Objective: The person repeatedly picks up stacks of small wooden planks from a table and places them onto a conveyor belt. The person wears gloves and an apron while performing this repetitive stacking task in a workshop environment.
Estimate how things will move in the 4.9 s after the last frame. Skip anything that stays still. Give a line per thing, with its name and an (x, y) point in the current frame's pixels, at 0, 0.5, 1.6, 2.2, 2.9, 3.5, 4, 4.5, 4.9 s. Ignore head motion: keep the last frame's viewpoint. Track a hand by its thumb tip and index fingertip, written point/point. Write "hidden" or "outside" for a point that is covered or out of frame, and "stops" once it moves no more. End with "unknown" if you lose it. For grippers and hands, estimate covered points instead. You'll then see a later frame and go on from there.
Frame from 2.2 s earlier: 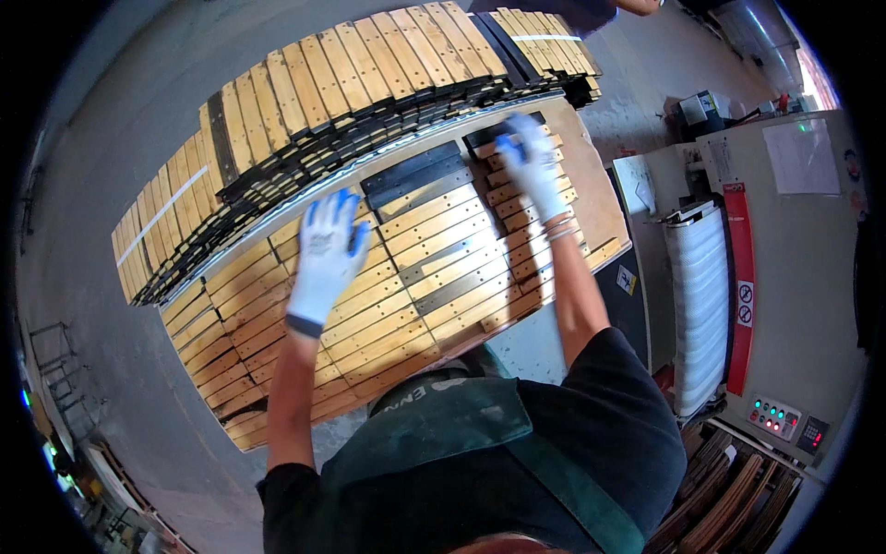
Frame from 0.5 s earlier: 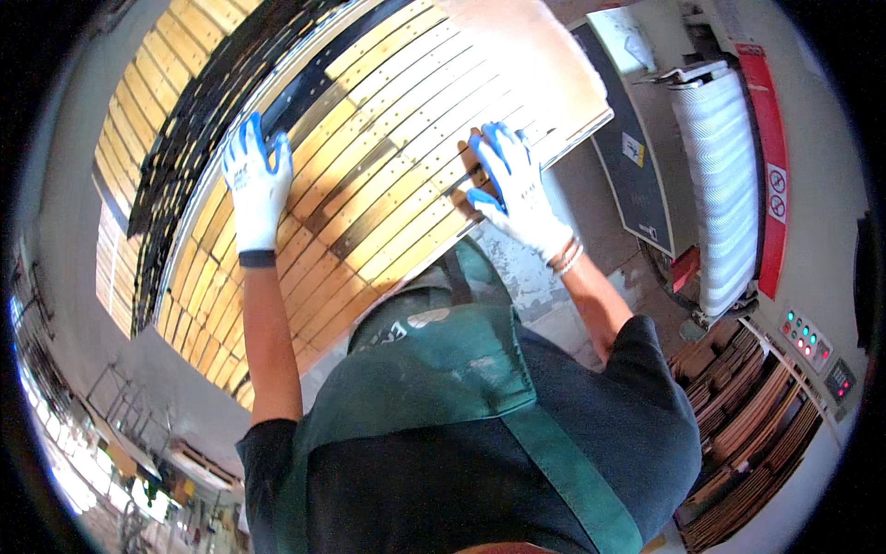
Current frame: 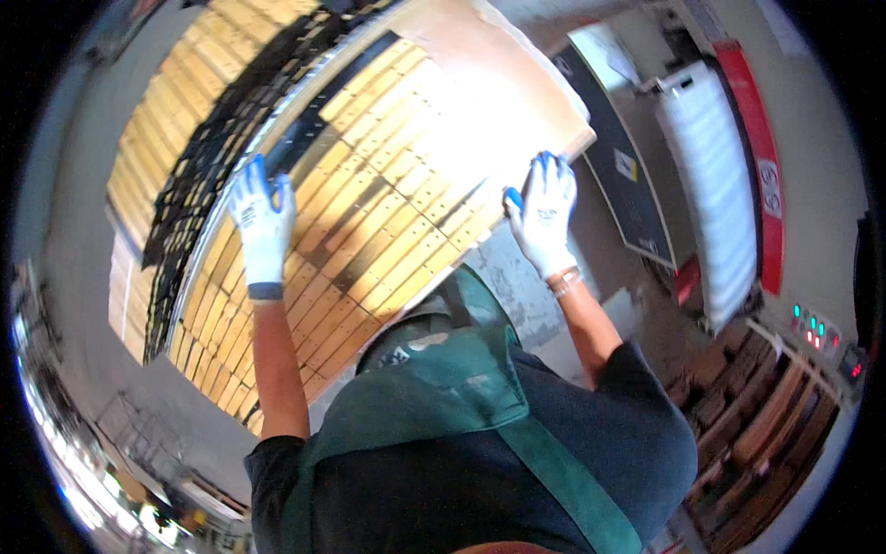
tray of wooden slats: (353, 208) (342, 229) (348, 210) (365, 222) (337, 217) (319, 267) (271, 293) (250, 327) (228, 347)
left hand: (285, 176)/(260, 153) (199, 326)/(182, 328) (178, 363)/(190, 355) (182, 372)/(185, 365) (179, 362)/(187, 348) (179, 360)/(194, 358) (188, 358)/(207, 356) (192, 345)/(211, 344) (192, 347)/(212, 340)
right hand: (513, 192)/(541, 161) (580, 156)/(561, 155) (562, 174)/(549, 152) (562, 186)/(549, 168) (549, 201)/(530, 174) (310, 409)/(300, 386) (320, 407)/(319, 388) (319, 401)/(317, 380) (306, 418)/(302, 396)

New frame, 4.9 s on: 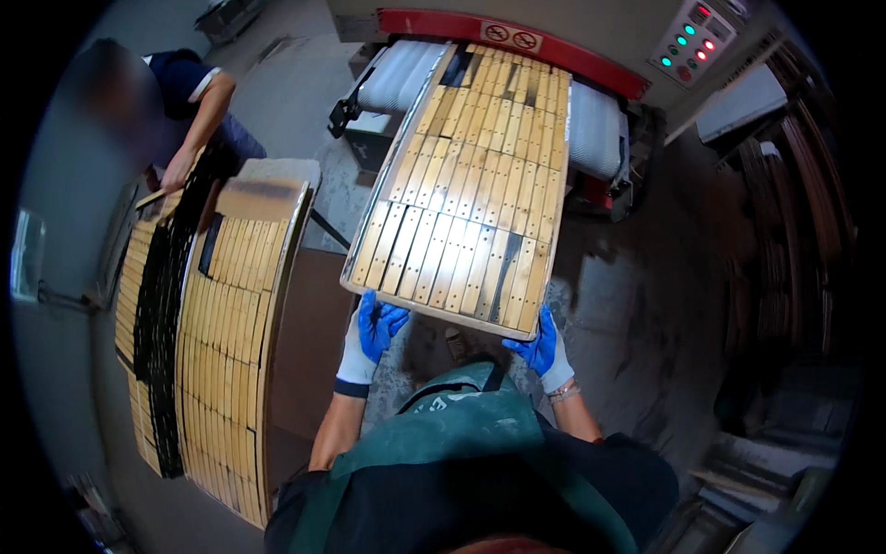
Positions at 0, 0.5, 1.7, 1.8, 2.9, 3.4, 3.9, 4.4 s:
tray of wooden slats: (478, 159) (476, 194) (492, 181) (496, 178) (296, 222) stops
left hand: (366, 294)/(389, 286) (380, 321)/(397, 309) (190, 403)/(174, 396) (184, 400)/(168, 394) (165, 424)/(152, 424) (162, 381)/(146, 380) (159, 423)/(147, 425) (168, 481)/(156, 481)
right hand: (546, 307)/(524, 298) (554, 299)/(532, 292) (571, 287)/(555, 271) (572, 287)/(555, 271) (180, 263)/(170, 242) (169, 320)/(155, 298) (173, 292)/(157, 273) (316, 254)/(323, 256)

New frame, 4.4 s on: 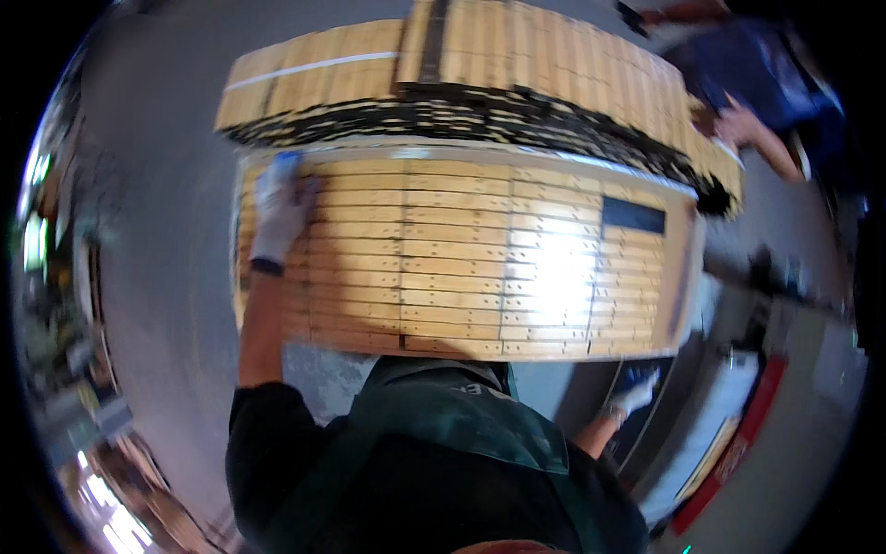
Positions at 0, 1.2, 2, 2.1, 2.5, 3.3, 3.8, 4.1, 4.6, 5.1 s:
tray of wooden slats: (457, 256) (476, 247) (521, 303) (524, 301) (533, 306) (432, 293) (413, 267) (422, 275) (411, 286) (387, 279)
left hand: (309, 182)/(294, 156) (224, 167)/(229, 174) (229, 168)/(229, 172) (236, 173)/(237, 174) (241, 169)/(249, 178) (207, 164)/(228, 173) (230, 179)/(244, 202) (250, 178)/(266, 199) (270, 182)/(285, 203) (281, 187)/(298, 204)
right hand: (660, 369)/(651, 361) (624, 368)/(624, 346) (626, 383)/(624, 366) (628, 382)/(625, 366) (620, 390)/(619, 370) (304, 387)/(298, 369) (333, 375)/(334, 361) (351, 366)/(343, 354) (319, 364)/(328, 348) (286, 356)/(294, 341)

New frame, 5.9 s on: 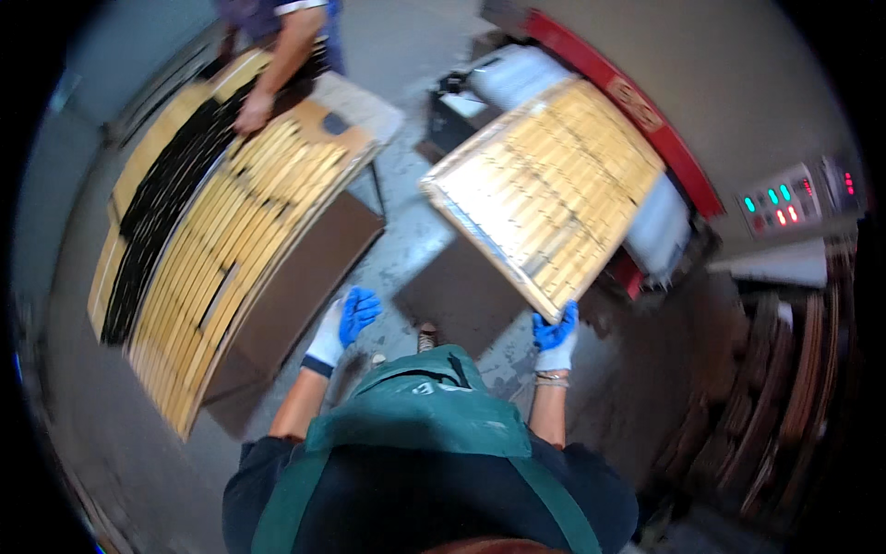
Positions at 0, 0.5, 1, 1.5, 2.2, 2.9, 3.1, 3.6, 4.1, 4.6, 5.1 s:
tray of wooden slats: (561, 187) (572, 183) (577, 171) (594, 153) (594, 153) (594, 153) (594, 153) (594, 153) (594, 153) hidden hidden
tray of wooden slats: (235, 242) (235, 242) (235, 242) (235, 242) (235, 242) (235, 242) (235, 242) (235, 242) (235, 242) (235, 242) (227, 282)
left hand: (352, 289)/(371, 294) (326, 324)/(344, 324) (244, 347)/(241, 340) (228, 332)/(212, 317) (232, 338)/(214, 321) (226, 332)/(206, 317) (228, 332)/(205, 318) (218, 328)/(203, 319) (186, 239)/(167, 234) (163, 255)/(145, 253) (122, 357)/(129, 365)
right hand: (572, 301)/(560, 291) (582, 296)/(568, 284) (594, 287)/(575, 274) (409, 241)/(411, 224) (268, 251)/(264, 230) (296, 207)/(306, 172) (303, 195)/(310, 162) (253, 176)/(251, 147) (237, 164)/(231, 138) (367, 134)/(397, 140) (393, 146)/(411, 160)

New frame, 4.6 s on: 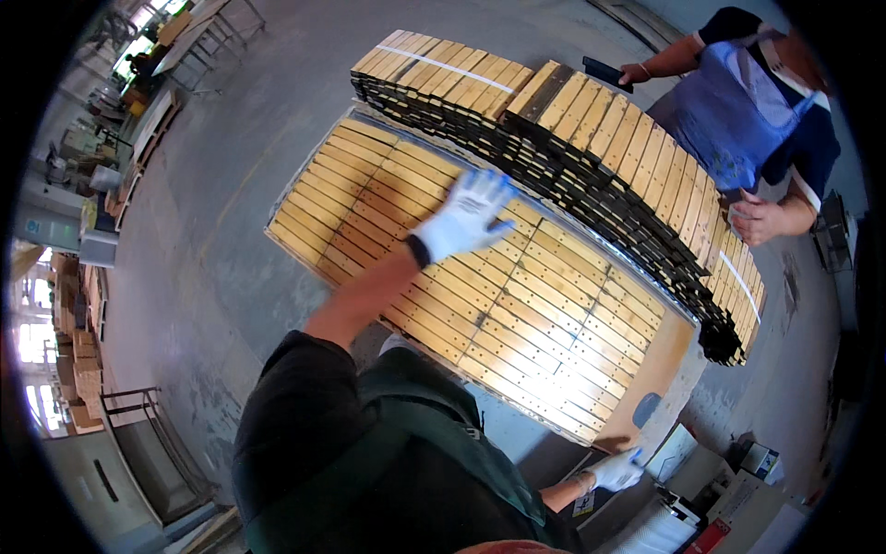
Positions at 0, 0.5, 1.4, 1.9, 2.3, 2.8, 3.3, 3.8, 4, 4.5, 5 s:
tray of wooden slats: (471, 270) (474, 279) (486, 289) (498, 294) (501, 304) (512, 300) (511, 285) (478, 258) (480, 252) (472, 223) (426, 218)
left hand: (511, 223)/(508, 183) (342, 114)/(334, 121) (342, 117)/(326, 125) (343, 105)/(335, 121) (366, 125)/(362, 136) (390, 139)/(392, 152) (392, 142)/(389, 151) (392, 134)/(390, 148) (390, 135)/(387, 153) (383, 138)/(384, 160) (368, 154)/(369, 176)
right hand: (639, 445)/(632, 467) (626, 456)/(612, 464) (564, 467)/(570, 449) (560, 476)/(563, 463) (576, 474)/(581, 463) (581, 472)/(588, 462) (524, 416)/(536, 398) (336, 260)/(344, 245) (326, 256)/(336, 247) (329, 279)/(341, 280) (317, 290)/(331, 287)

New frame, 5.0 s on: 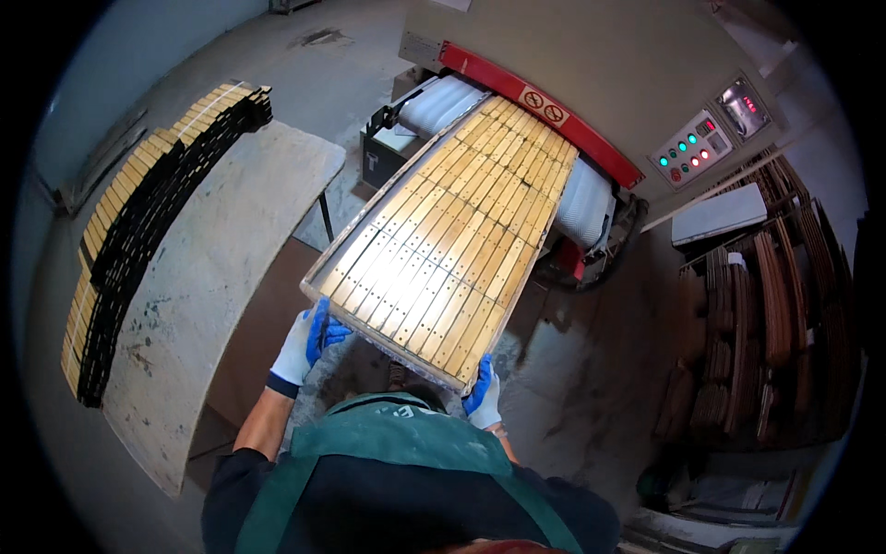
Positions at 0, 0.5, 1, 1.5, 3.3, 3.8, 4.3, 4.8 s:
tray of wooden slats: (464, 215) (440, 227) (449, 236) (460, 241) (460, 217) (460, 217) hidden hidden
worn gray-topped table cart: (194, 263) (194, 263) (194, 263) (194, 263) (161, 338) (161, 339) (163, 372) (149, 369)
left hand: (324, 300)/(345, 306) (320, 301)/(339, 299) (311, 391)/(325, 388) (278, 436)/(288, 429) (193, 398)/(215, 389) (188, 405)/(206, 393) (179, 417)/(177, 394) (174, 408)/(178, 387)
right hand: (488, 358)/(473, 349) (486, 344)/(472, 333) (493, 340)/(477, 330) (501, 345)/(487, 333) (240, 234)/(235, 230) (243, 123)/(233, 135) (162, 131)/(156, 141) (158, 113)/(154, 126)

